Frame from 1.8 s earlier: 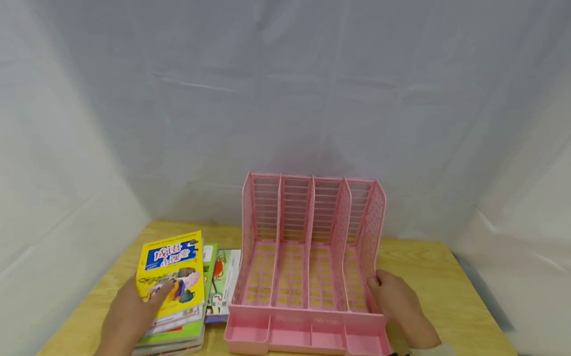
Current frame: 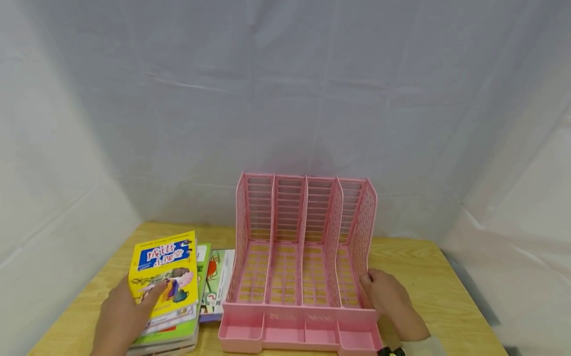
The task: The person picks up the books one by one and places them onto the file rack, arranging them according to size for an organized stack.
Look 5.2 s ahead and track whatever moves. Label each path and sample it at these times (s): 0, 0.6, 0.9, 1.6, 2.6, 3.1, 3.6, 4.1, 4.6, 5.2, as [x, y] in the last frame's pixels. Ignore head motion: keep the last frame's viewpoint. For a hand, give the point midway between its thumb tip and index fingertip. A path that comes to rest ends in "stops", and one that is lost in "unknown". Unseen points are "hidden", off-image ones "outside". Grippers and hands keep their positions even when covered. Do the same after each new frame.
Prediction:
yellow book with blue title panel: [164, 273] [163, 273] [164, 272] [165, 273] [149, 259] [136, 246] [141, 245] [144, 245] [151, 243] [135, 256]
left hand: [146, 275] [147, 275] [145, 276] [142, 272] [114, 266] [142, 268] [153, 274] [153, 267] [155, 271] [136, 262]

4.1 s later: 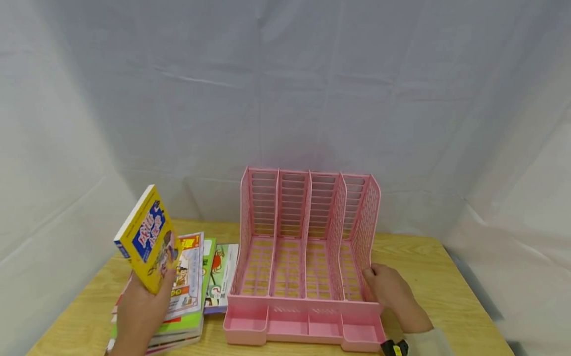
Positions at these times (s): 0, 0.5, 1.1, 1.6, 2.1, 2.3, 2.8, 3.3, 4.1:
yellow book with blue title panel: [150, 238] [157, 237] [142, 250] [167, 234] [219, 229] [237, 229] [254, 243] [259, 247] [269, 245]
left hand: [159, 260] [161, 264] [142, 256] [161, 238] [211, 235] [229, 240] [246, 263] [252, 263] [261, 260]

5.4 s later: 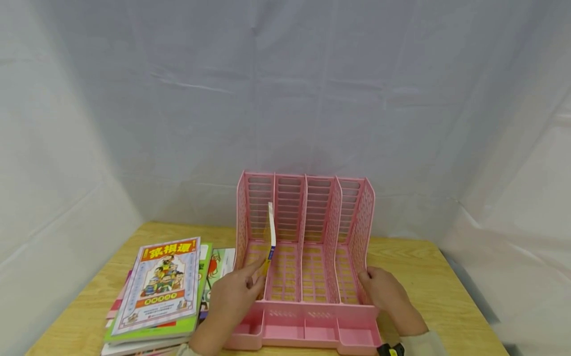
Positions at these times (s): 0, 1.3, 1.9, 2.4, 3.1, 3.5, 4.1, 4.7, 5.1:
lavender book with red title banner: [162, 282] [162, 282] [162, 282] [162, 282] [167, 281] [162, 281] [152, 283] [148, 287] [146, 289]
left hand: [259, 263] [258, 265] [249, 262] [178, 245] [139, 282] [138, 278] [134, 276] [130, 278] [124, 280]

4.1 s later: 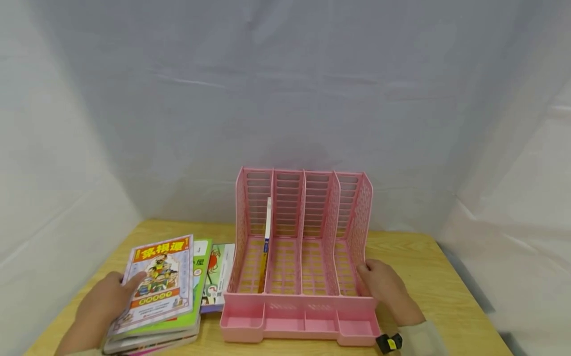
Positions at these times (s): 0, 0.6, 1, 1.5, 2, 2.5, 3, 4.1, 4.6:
lavender book with red title banner: [156, 280] [152, 283] [151, 285] [142, 279] [174, 249] [162, 250] [159, 251] [254, 234] [262, 237]
left hand: [134, 274] [130, 275] [123, 277] [104, 270] [159, 259] [164, 273] [164, 271] [251, 252] [258, 250]

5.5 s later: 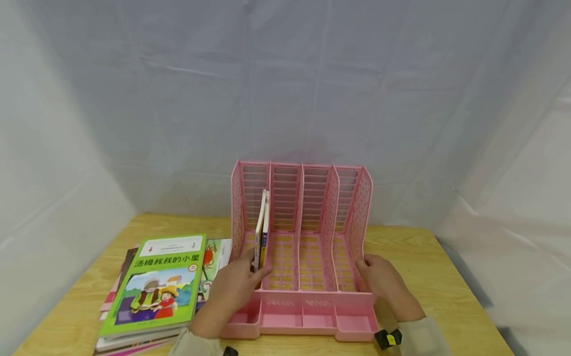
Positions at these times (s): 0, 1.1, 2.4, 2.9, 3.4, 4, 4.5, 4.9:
thick green book with cartoon cover: [160, 282] [160, 282] [160, 282] [160, 282] [170, 288] [155, 298] [148, 300] [143, 301]
left hand: [261, 254] [254, 250] [137, 259] unknown

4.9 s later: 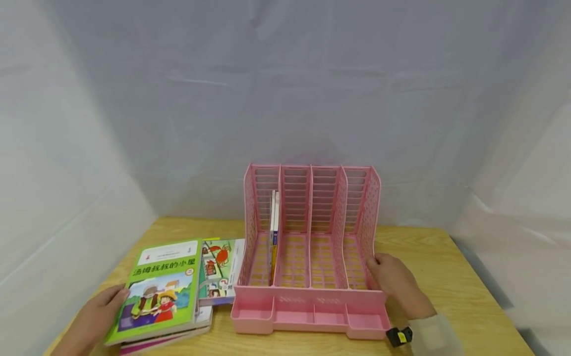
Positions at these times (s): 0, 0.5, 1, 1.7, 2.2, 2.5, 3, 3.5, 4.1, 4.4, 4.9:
thick green book with cartoon cover: [164, 285] [158, 287] [131, 275] [147, 248] [154, 248] [157, 250] [181, 227] [225, 215] [253, 213] [263, 219] [273, 229]

